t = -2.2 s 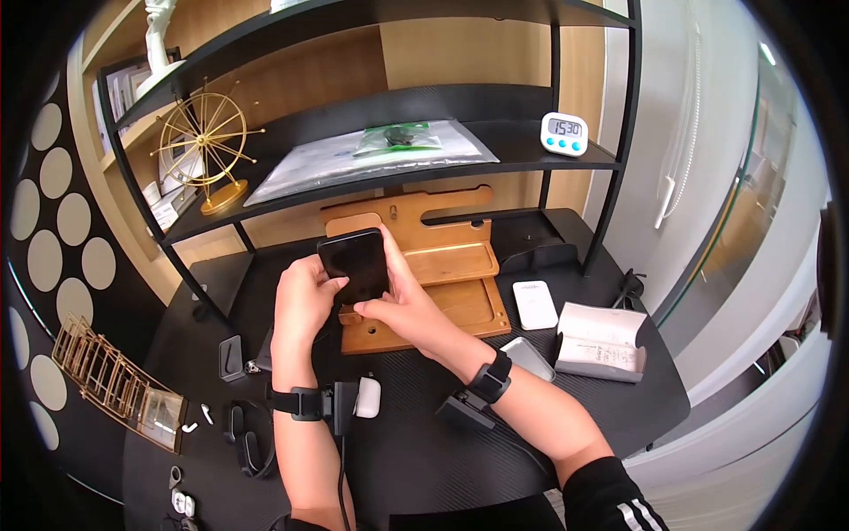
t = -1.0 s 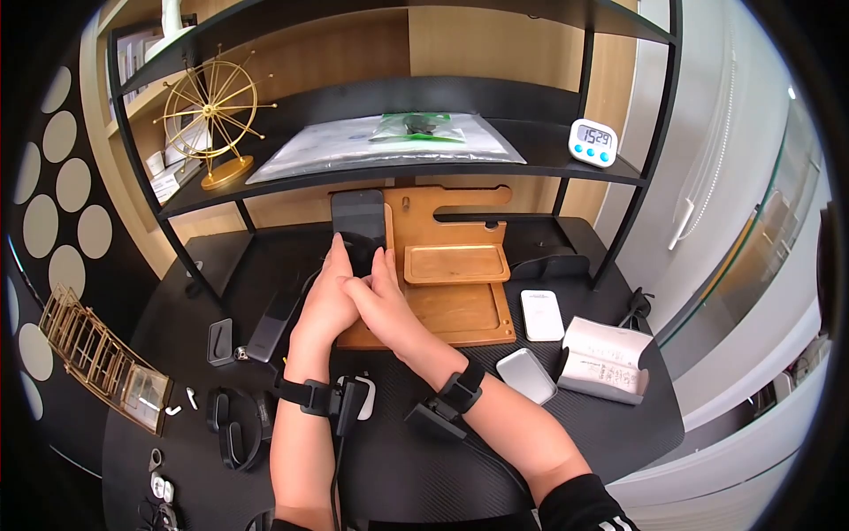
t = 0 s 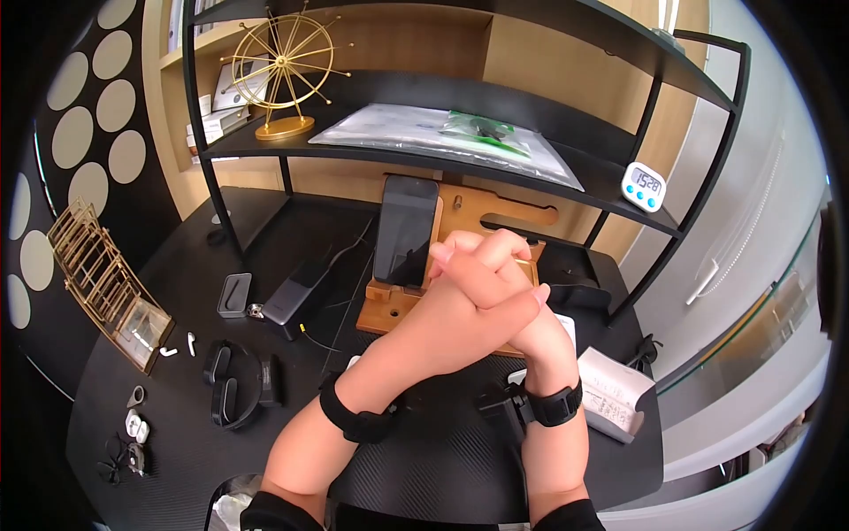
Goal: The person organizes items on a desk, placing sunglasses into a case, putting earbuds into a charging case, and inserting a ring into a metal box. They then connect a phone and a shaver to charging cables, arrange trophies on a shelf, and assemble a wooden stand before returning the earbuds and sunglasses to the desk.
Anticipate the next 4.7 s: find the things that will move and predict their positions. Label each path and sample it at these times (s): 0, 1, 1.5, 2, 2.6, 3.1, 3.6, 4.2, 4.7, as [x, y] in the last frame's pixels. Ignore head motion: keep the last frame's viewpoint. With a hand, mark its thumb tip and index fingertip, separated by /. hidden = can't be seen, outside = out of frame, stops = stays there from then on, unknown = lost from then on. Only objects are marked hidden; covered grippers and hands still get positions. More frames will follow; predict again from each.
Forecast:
left hand: [543, 303]/[528, 258] [572, 344]/[545, 307] [576, 358]/[567, 276] [556, 349]/[549, 323] [564, 341]/[538, 265] [559, 335]/[523, 281] [583, 395]/[563, 305] [577, 420]/[570, 318] [576, 424]/[592, 309]
right hand: [461, 280]/[435, 224] [498, 319]/[492, 337] [507, 378]/[489, 296] [413, 340]/[396, 227] [456, 373]/[427, 223] [414, 384]/[386, 222] [511, 457]/[474, 262] [504, 440]/[467, 279] [513, 430]/[479, 273]

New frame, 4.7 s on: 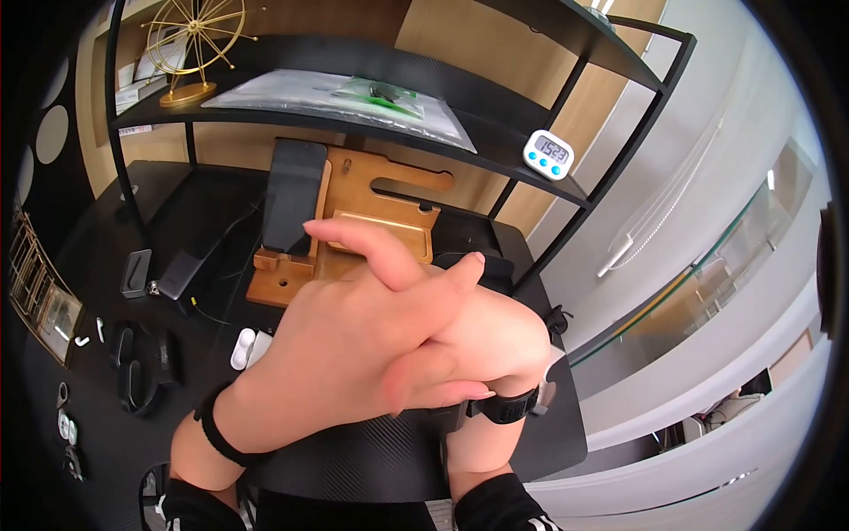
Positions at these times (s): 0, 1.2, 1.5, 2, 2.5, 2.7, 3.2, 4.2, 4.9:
left hand: [462, 397]/[468, 268] [435, 327]/[411, 222] [314, 294]/[288, 266] [378, 290]/[384, 215] [406, 293]/[421, 174] [404, 279]/[446, 167] [401, 289]/[407, 217] [410, 293]/[409, 201] [410, 292]/[402, 215]
right hand: [370, 402]/[325, 224] [352, 312]/[331, 265] [347, 307]/[319, 275] [345, 306]/[322, 274] [322, 283]/[313, 256] [315, 271]/[308, 239] [323, 277]/[316, 241] [344, 243]/[315, 233] [346, 256]/[324, 255]

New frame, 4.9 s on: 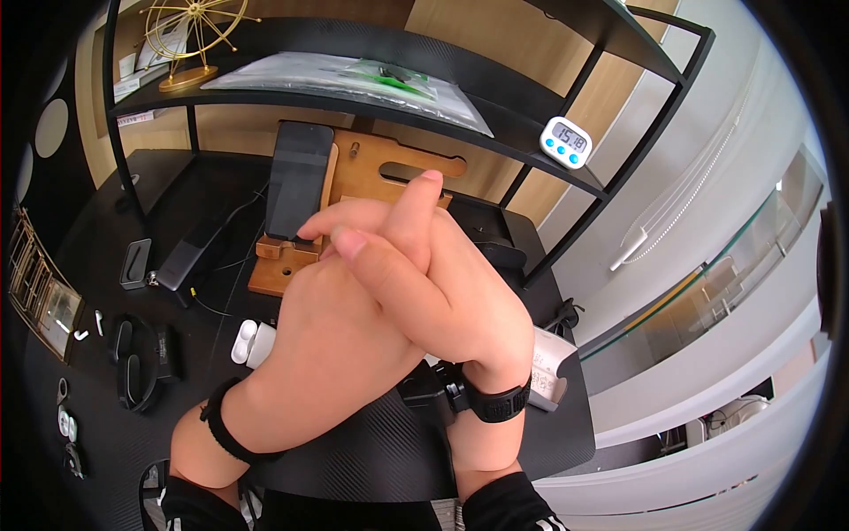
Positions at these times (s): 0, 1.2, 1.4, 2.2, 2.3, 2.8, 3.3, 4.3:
left hand: [424, 285]/[418, 199] [418, 291]/[414, 202] [417, 292]/[412, 205] [425, 282]/[443, 203] [412, 277]/[439, 203] [414, 273]/[419, 221] [399, 326]/[397, 290] [225, 474]/[200, 449]
right hand: [354, 244]/[329, 242] [343, 262]/[321, 243] [344, 258]/[330, 248] [338, 272]/[327, 242] [323, 283]/[313, 232] [303, 292]/[306, 222] [279, 457]/[320, 227] [160, 440]/[185, 472]

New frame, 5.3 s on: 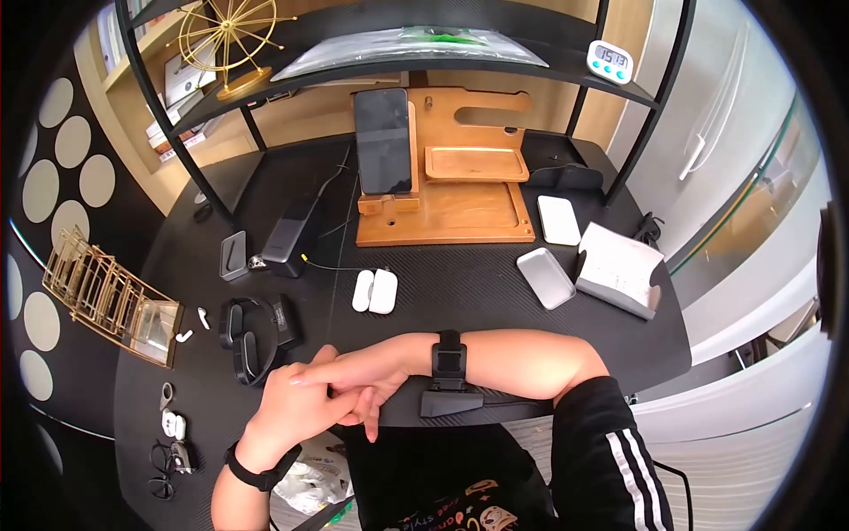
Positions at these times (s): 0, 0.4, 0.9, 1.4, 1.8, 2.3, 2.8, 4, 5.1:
left hand: [356, 392]/[333, 376] [357, 390]/[332, 378] [359, 391]/[339, 371] [239, 327]/[226, 318] [225, 339]/[203, 336] [253, 355]/[235, 345] [193, 381]/[179, 357] [269, 396]/[252, 346] [451, 237]/[457, 247]
right hand: [292, 368]/[338, 421] [293, 364]/[337, 417] [293, 361]/[334, 416] [304, 345]/[320, 359] [307, 341]/[324, 350] [308, 342]/[324, 351] [304, 350]/[321, 358] [302, 364]/[317, 370] [641, 217]/[646, 220]

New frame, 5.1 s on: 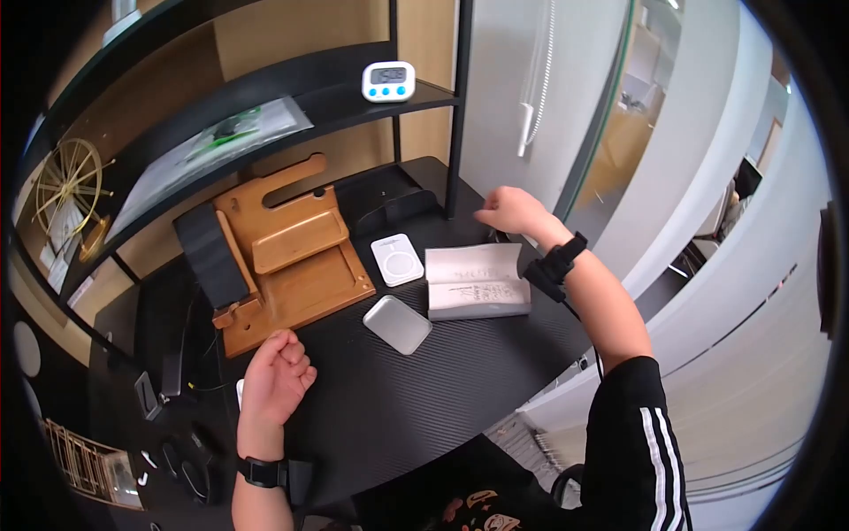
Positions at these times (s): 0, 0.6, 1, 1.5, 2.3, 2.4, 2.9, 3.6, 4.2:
black sunglasses: [499, 234] [498, 224] [526, 179] [345, 288] [277, 366] [275, 367] [274, 373] [275, 362] [276, 363]
left hand: [282, 332]/[289, 340] [293, 337]/[299, 343] [293, 335]/[300, 342] [229, 327]/[289, 317] [239, 330]/[272, 331] [237, 330]/[269, 344] [249, 330]/[267, 360] [263, 330]/[281, 324] [278, 342]/[290, 325]
right hand: [479, 219]/[489, 217] [490, 231]/[509, 242] [536, 191]/[541, 207] [377, 281]/[363, 301] [295, 348]/[281, 356] [295, 347]/[281, 360] [283, 381]/[274, 385] [287, 367]/[278, 374] [284, 370]/[275, 368]

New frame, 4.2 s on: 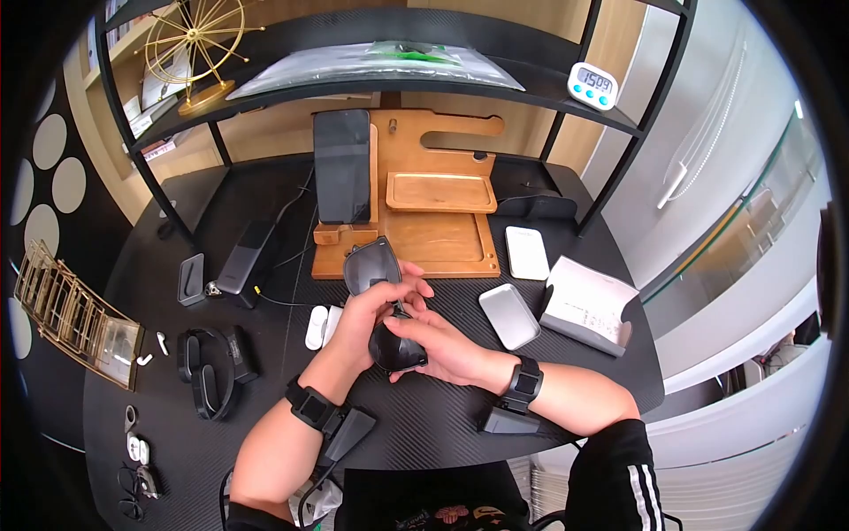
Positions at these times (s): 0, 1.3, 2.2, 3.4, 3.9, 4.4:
black sunglasses: [387, 307] [568, 257] [611, 225] [453, 244] [433, 285] [425, 296]
gray glasses case: [588, 305] [576, 309] [577, 316] [425, 292] [422, 287] [419, 287]
left hand: [402, 286]/[419, 274] [403, 274]/[419, 271] [421, 290]/[437, 280] [425, 303]/[422, 267] [420, 304]/[419, 265] [416, 301]/[419, 269]
right hand: [393, 317]/[376, 311] [579, 285]/[587, 270] [591, 274]/[600, 261] [449, 271]/[478, 269] [438, 302]/[463, 282] [433, 303]/[461, 279]

